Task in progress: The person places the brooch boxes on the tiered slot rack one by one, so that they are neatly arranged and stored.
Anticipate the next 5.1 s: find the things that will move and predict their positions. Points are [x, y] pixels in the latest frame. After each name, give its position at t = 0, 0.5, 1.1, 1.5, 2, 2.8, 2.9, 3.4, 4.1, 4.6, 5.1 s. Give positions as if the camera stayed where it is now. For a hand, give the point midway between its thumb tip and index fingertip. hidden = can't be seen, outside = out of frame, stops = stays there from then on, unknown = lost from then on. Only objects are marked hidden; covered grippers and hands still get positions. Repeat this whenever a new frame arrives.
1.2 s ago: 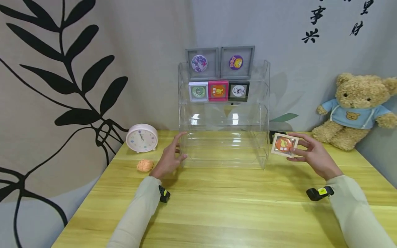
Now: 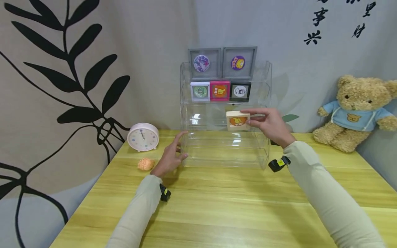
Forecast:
cream brooch box with orange badge: [238, 121] [220, 109] [208, 113] [205, 113] stops
black brooch box with yellow and blue badge: [279, 138] [279, 138] [279, 138] [279, 138] [279, 138] [278, 138] [278, 139] [278, 143] [274, 145] [277, 148] [286, 133]
right hand: [240, 117] [221, 106] [208, 110] [210, 112] [271, 121] [276, 136] [277, 136] [276, 144] [271, 143] [274, 144] [288, 130]

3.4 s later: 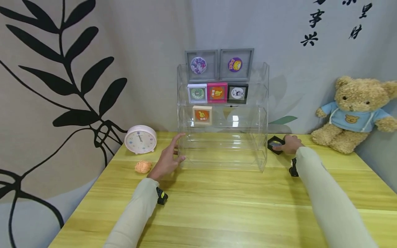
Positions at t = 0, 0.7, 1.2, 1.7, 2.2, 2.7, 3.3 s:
black brooch box with yellow and blue badge: [276, 145] [272, 147] [275, 150] [284, 135] [286, 115] [253, 109] hidden
right hand: [275, 145] [269, 145] [272, 146] [286, 132] [289, 113] [255, 104] unknown

